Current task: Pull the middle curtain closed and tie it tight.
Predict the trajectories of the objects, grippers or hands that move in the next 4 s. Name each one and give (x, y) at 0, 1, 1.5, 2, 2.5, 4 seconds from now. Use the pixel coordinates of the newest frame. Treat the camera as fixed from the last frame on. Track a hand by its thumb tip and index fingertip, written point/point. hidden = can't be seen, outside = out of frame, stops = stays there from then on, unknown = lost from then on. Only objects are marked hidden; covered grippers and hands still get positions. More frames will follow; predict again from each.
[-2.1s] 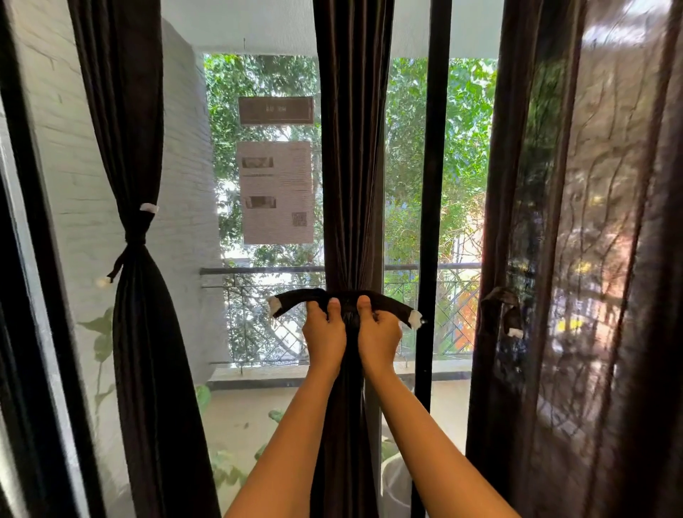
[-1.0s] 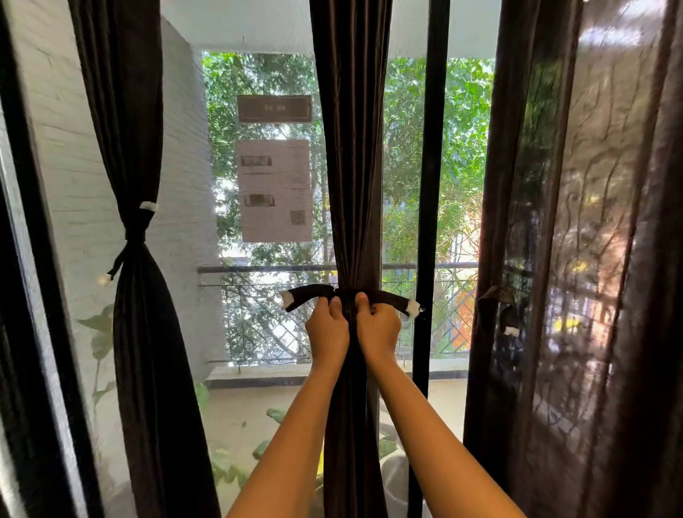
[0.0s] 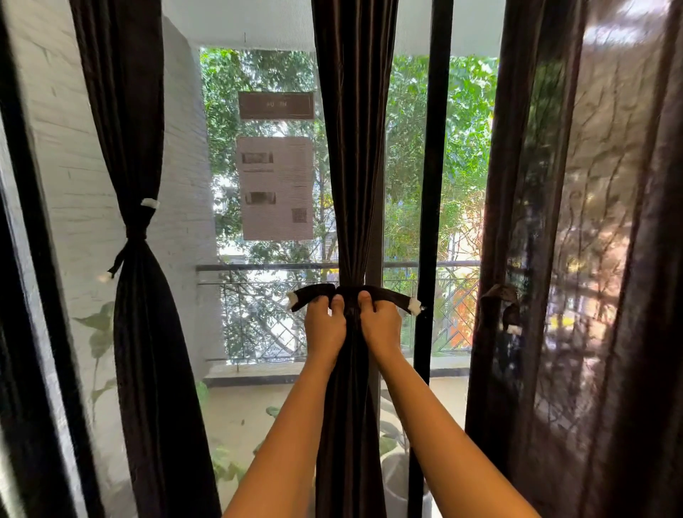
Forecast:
dark tie strap with white tips: (352, 292) (350, 291) (357, 290) (358, 290) (356, 296) (349, 309)
left hand: (337, 294)/(337, 312) (335, 294)/(338, 311) (337, 293)/(337, 296) (365, 290)/(366, 298) (362, 311)/(357, 300) (349, 291)/(337, 300)
right hand: (364, 292)/(362, 320) (361, 288)/(356, 304) (362, 290)/(369, 307) (360, 289)/(364, 310) (359, 285)/(370, 300) (347, 321)/(352, 332)

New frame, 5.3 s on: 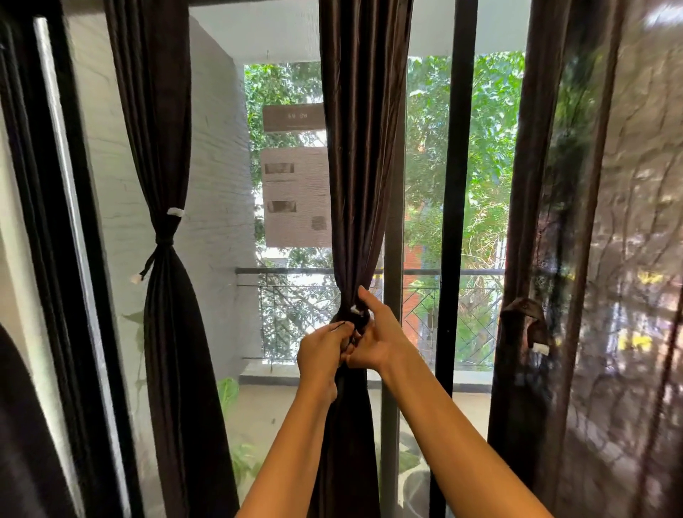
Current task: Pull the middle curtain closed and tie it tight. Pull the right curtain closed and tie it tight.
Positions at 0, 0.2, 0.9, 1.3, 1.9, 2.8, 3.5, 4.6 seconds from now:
dark brown curtain: (354, 262) (351, 261) (364, 257) (366, 256) (374, 241) (376, 244) (378, 225) (378, 225)
dark tie strap with white tips: (353, 316) (349, 312) (367, 311) (372, 310) (379, 295) (379, 298) (373, 286) (373, 286)
left hand: (350, 329)/(357, 330) (343, 317)/(337, 310) (367, 291)/(361, 284) (385, 296)/(367, 280) (394, 253)/(388, 255) (407, 269)/(401, 259) (482, 274)/(470, 257) (614, 208)/(569, 188)
right hand: (349, 290)/(338, 310) (352, 295)/(340, 308) (357, 328)/(365, 322) (370, 326)/(374, 332) (381, 310)/(385, 328) (389, 330)/(392, 341) (522, 299)/(520, 291) outside

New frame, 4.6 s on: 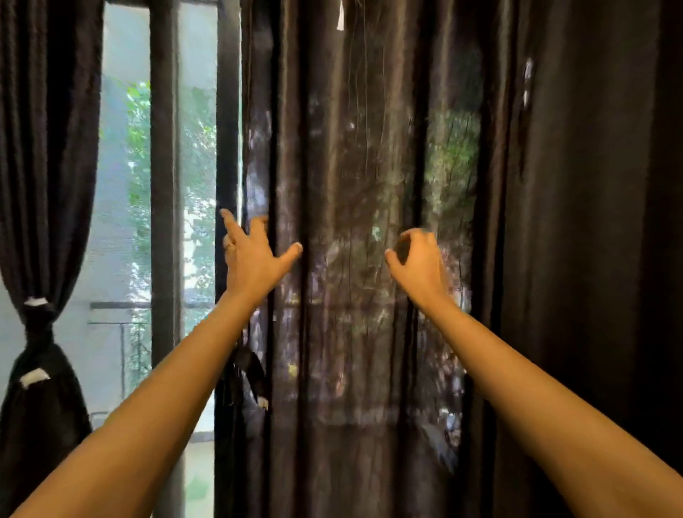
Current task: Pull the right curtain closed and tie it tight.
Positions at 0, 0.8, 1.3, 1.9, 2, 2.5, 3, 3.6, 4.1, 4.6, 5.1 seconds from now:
dark brown curtain: (368, 267) (350, 237) (364, 209) (396, 189) (402, 187) (398, 180) (317, 175) (282, 173) (313, 171) (388, 163) (375, 174)
left hand: (298, 246)/(264, 223) (285, 186)/(267, 190) (291, 133)/(265, 165) (351, 151)/(325, 142) (357, 147)/(335, 143) (326, 140)/(322, 145) (289, 126)/(278, 138) (281, 125)/(270, 115) (310, 92)/(301, 61) (417, 88)/(410, 77) (372, 95)/(367, 89)
right hand: (386, 249)/(402, 238) (350, 200)/(346, 192) (283, 195)/(281, 186) (446, 132)/(453, 115) (477, 129)/(494, 97) (498, 125)/(504, 118) (329, 84)/(332, 85) (295, 93)/(298, 77) (356, 83)/(349, 46) (405, 76)/(410, 55) (374, 83)/(385, 86)

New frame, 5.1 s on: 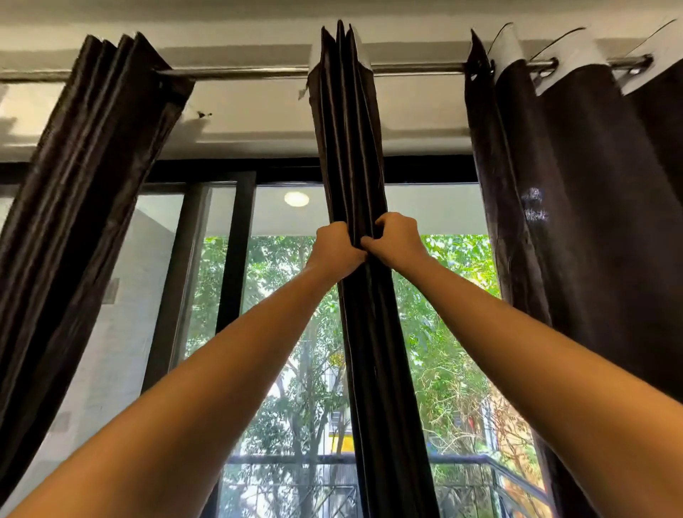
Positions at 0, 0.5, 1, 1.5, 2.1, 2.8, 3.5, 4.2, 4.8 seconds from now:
dark brown curtain: (374, 331) (363, 364) (342, 424) (320, 463) (325, 498) (332, 496) outside outside outside
left hand: (361, 251)/(354, 246) (339, 303)/(332, 303) (334, 378)/(326, 384) (306, 469)/(305, 485) outside outside outside outside outside
right hand: (361, 240)/(373, 241) (373, 315)/(376, 307) (358, 380)/(353, 368) (328, 481)/(322, 474) outside outside outside outside outside

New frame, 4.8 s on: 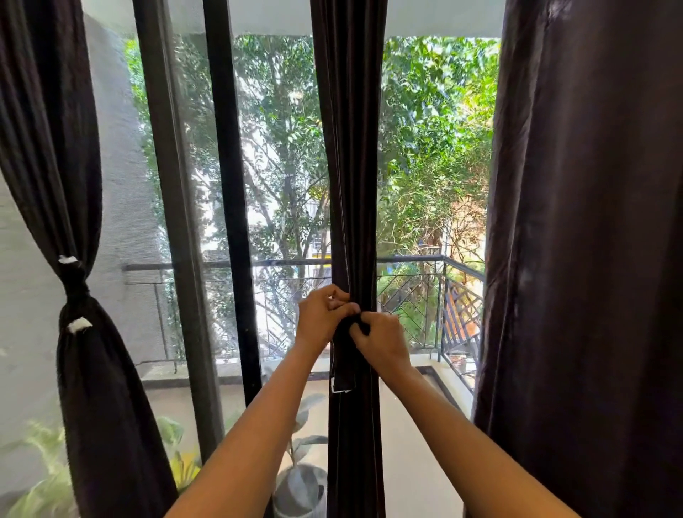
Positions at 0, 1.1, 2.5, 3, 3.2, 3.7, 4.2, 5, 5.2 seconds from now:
dark brown curtain: (353, 256) (359, 262) (365, 263) (360, 256) (353, 258) (339, 266) (345, 266) stops
dark tie strap with white tips: (346, 342) (393, 372) (481, 355) (413, 331) (394, 336) (343, 343) (341, 345) (340, 331) (342, 331)
left hand: (358, 308)/(349, 303) (363, 311)/(358, 307) (381, 333)/(384, 302) (350, 314)/(371, 300) (345, 312)/(366, 302) (334, 307)/(331, 348) (335, 318)/(340, 329) (330, 313)/(341, 334) (330, 311)/(346, 334)
right hand: (354, 325)/(358, 334) (368, 344)/(361, 343) (404, 321)/(377, 322) (379, 310)/(373, 327) (376, 309)/(372, 338) (357, 311)/(347, 344) (363, 315)/(357, 345) stops

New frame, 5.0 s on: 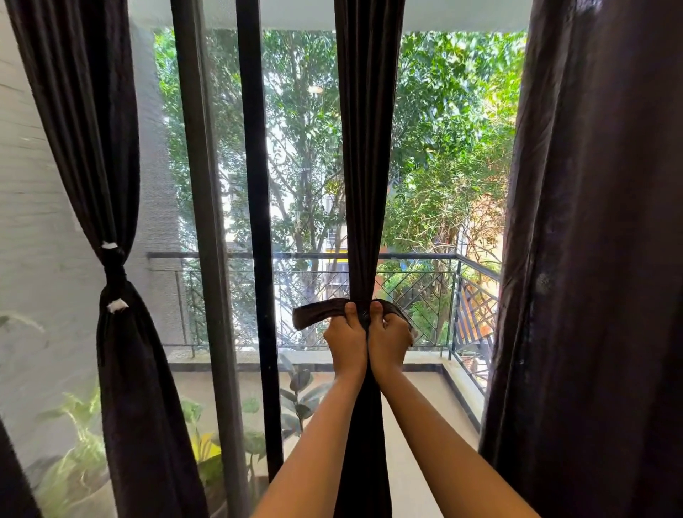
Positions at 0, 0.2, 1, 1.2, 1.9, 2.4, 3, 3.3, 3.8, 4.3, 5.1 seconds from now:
dark tie strap with white tips: (362, 309) (362, 308) (369, 310) (362, 310) (367, 311) (377, 311) (375, 311) (377, 324) (371, 309) (365, 321) (362, 317)
left hand: (347, 301)/(356, 322) (347, 299)/(361, 321) (352, 300)/(356, 318) (346, 302)/(362, 325) (344, 302)/(342, 313) (348, 305)/(363, 332) (378, 328)/(375, 321) (377, 333)/(362, 307) (367, 319)/(367, 322) (359, 307)/(354, 319) (362, 318)/(342, 316)
right hand: (377, 301)/(367, 325) (379, 300)/(370, 328) (383, 303)/(378, 335) (377, 303)/(373, 336) (372, 302)/(370, 331) (375, 304)/(379, 323) (372, 300)/(389, 321) (370, 304)/(375, 318) (386, 306)/(388, 311) (361, 336)/(365, 338) (359, 310)/(367, 324)

